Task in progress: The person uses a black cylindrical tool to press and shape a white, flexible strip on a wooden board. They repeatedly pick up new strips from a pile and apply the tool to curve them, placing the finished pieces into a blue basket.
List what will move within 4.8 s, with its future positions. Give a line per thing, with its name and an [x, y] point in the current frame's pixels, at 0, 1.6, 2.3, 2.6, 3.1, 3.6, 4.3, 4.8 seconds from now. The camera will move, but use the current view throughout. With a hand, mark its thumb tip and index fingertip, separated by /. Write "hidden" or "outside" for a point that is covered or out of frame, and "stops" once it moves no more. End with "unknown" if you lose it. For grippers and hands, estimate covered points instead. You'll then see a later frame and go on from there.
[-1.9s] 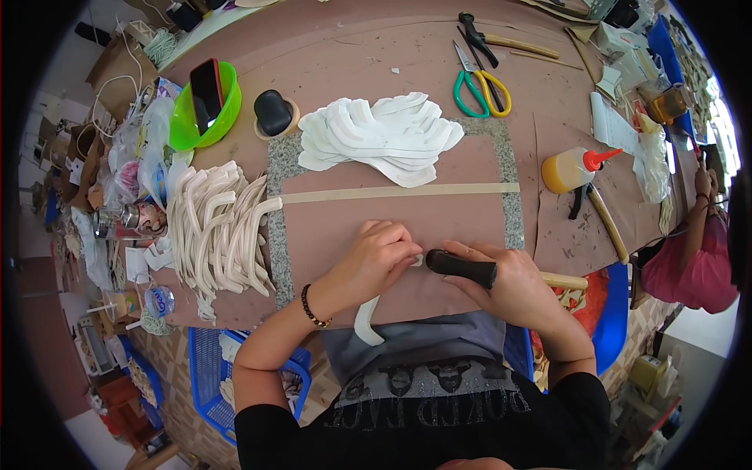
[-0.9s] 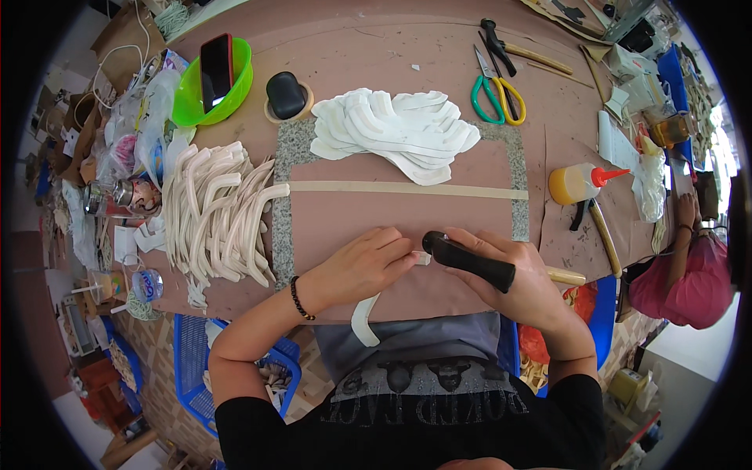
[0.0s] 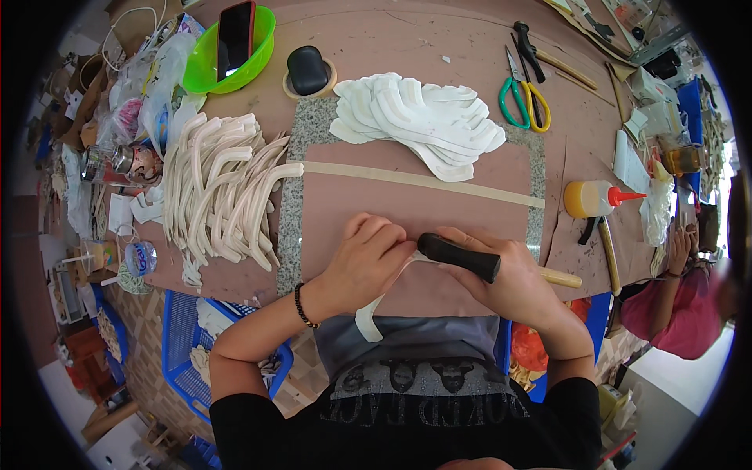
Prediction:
black-headed hammer with wooden handle: [472, 260] [459, 258] [457, 258] [494, 253] [481, 250] [467, 253] [445, 272] [430, 272]
white curved strip: [385, 291] [389, 283] [396, 275] [423, 255] [421, 256] [408, 260] [388, 268] [380, 272]
left hand: [403, 264]/[411, 249] [398, 267]/[400, 253] [392, 275]/[402, 263] [401, 270]/[417, 257] [397, 286]/[416, 256] [385, 292]/[401, 261] [372, 301]/[381, 271] [366, 296]/[371, 278]
right hand: [448, 270]/[443, 225] [437, 267]/[428, 228] [438, 268]/[427, 224] [460, 266]/[459, 220] [457, 262]/[454, 225] [455, 270]/[434, 233] [425, 281]/[404, 241] [405, 282]/[386, 249]

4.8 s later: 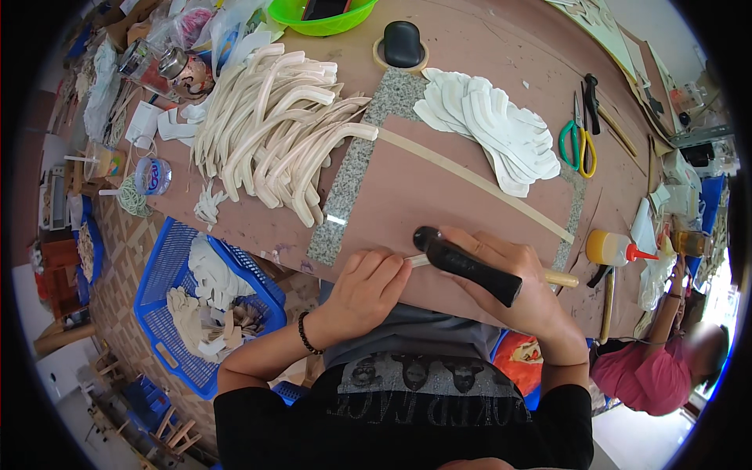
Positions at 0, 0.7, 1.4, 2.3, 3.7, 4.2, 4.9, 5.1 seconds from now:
black-headed hammer with wooden handle: [479, 271] [472, 280] [463, 267] [471, 270] [447, 281] [446, 273] [522, 236] [537, 240]
white curved strip: [418, 260] [421, 261] [415, 262] [421, 265] [401, 270] [406, 273] [453, 276] [455, 272]
left hand: [395, 280]/[408, 263] [401, 273]/[414, 260] [394, 271]/[401, 258] [397, 274]/[405, 265] [395, 298]/[396, 279] [398, 307]/[399, 287] [439, 281]/[440, 265] [434, 271]/[430, 263]
right hand: [451, 275]/[445, 238] [467, 289]/[451, 241] [451, 277]/[442, 240] [456, 277]/[446, 236] [435, 283]/[417, 247] [435, 284]/[410, 244] [496, 250]/[501, 217] [513, 253]/[517, 226]

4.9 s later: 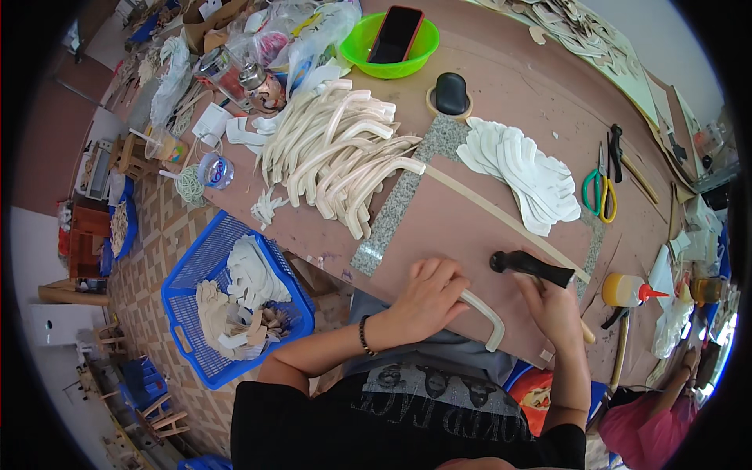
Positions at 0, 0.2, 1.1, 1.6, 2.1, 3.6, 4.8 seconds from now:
black-headed hammer with wooden handle: [541, 270] [555, 277] [542, 279] [542, 241] [540, 241] [544, 310] [531, 318]
white curved strip: hidden hidden hidden hidden [489, 82] [445, 270] [433, 265]
left hand: [463, 306]/[466, 290] [460, 296]/[458, 287] [529, 195]/[537, 183] [515, 194]/[525, 191] [481, 123]/[489, 107] [480, 308]/[496, 288] [457, 303]/[473, 295]
right hand: [517, 281]/[524, 252] [532, 287]/[538, 263] [520, 285]/[528, 261] [523, 261]/[531, 234] [522, 258]/[534, 228] [521, 310]/[533, 280] [512, 316]/[521, 278]

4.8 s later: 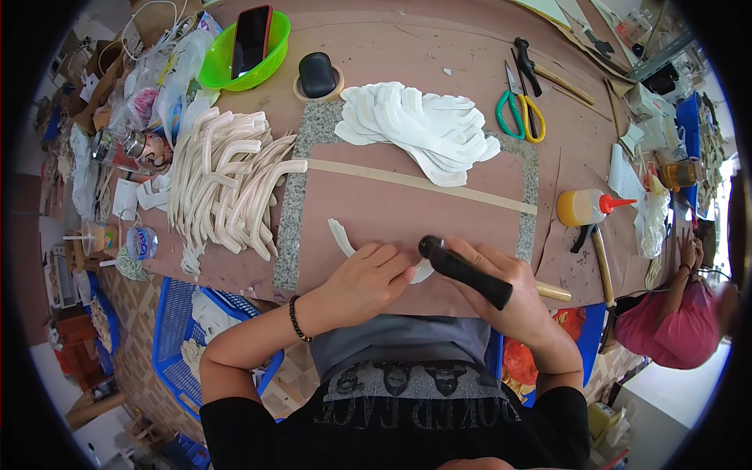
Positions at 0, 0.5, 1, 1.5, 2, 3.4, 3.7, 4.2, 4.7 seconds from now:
black-headed hammer with wooden handle: [476, 277] [496, 240] [504, 240] [503, 250] [489, 257] [470, 279] [463, 293] [464, 304] [465, 293]
white curved strip: [355, 256] [437, 256] [448, 245] [442, 251] [428, 262] [440, 246] stops
left hand: [395, 285]/[408, 271] [428, 268]/[433, 255] [441, 260]/[444, 246] [426, 283]/[434, 254] [410, 293]/[415, 268] [408, 296]/[415, 277] [402, 301]/[412, 280] [386, 298]/[399, 283] [381, 295]/[387, 284]
right hand: [454, 281]/[448, 238] [475, 254]/[470, 211] [481, 247]/[480, 208] [477, 255]/[478, 218] [467, 266]/[464, 227] [458, 280]/[449, 238] [463, 291]/[447, 247] [457, 303]/[436, 259] [448, 307]/[431, 257]

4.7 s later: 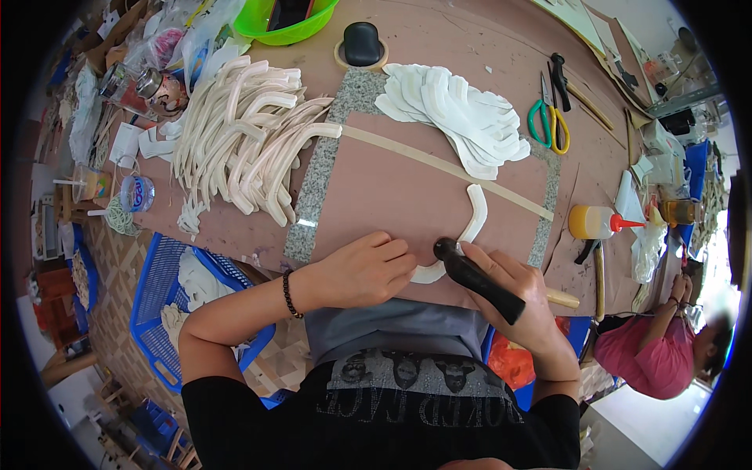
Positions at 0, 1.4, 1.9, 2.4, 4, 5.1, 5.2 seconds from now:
black-headed hammer with wooden handle: [485, 286] [478, 263] [507, 284] [510, 260] [481, 246] [469, 241] [471, 240]
white curved strip: [464, 240] [438, 252] [390, 283] [394, 274] [402, 265] stops
left hand: [394, 278]/[402, 267] [404, 244]/[412, 218] [445, 246]/[454, 237] [436, 246]/[443, 240] [413, 246]/[419, 235] [410, 251]/[413, 236] [411, 254]/[411, 241]
right hand: [464, 297]/[459, 245] [461, 273]/[456, 228] [486, 289]/[489, 249] [489, 265]/[492, 231] [473, 255]/[461, 214] [454, 249]/[451, 212] [457, 249]/[452, 211]

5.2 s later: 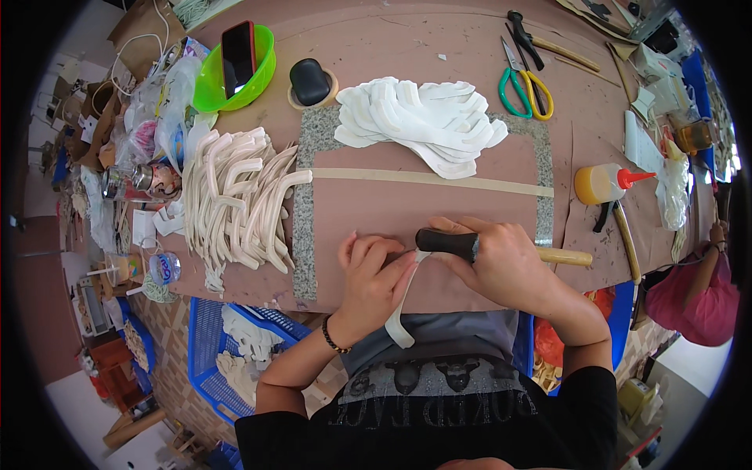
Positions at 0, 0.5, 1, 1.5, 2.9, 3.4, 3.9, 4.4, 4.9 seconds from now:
black-headed hammer with wooden handle: [461, 244] [464, 242] [490, 254] [480, 249] [469, 267] [459, 270] [455, 260] [440, 272] [434, 263]
white curved strip: [407, 283] [412, 275] [430, 253] [427, 255] [421, 260] [411, 266] [415, 263] [400, 274] [400, 274]
left hand: [412, 269]/[408, 257] [413, 268]/[411, 261] [416, 274]/[428, 254] [411, 282]/[423, 255] [403, 290]/[415, 262] [391, 296]/[401, 269] [386, 283]/[389, 273] [387, 287]/[393, 274] [386, 286]/[385, 276]
right hand: [448, 257]/[433, 221] [445, 257]/[436, 220] [467, 265]/[461, 225] [463, 264]/[452, 226] [470, 272]/[441, 231] [449, 275]/[422, 244] [446, 272]/[426, 241] [442, 279]/[410, 245] [422, 277]/[408, 246]

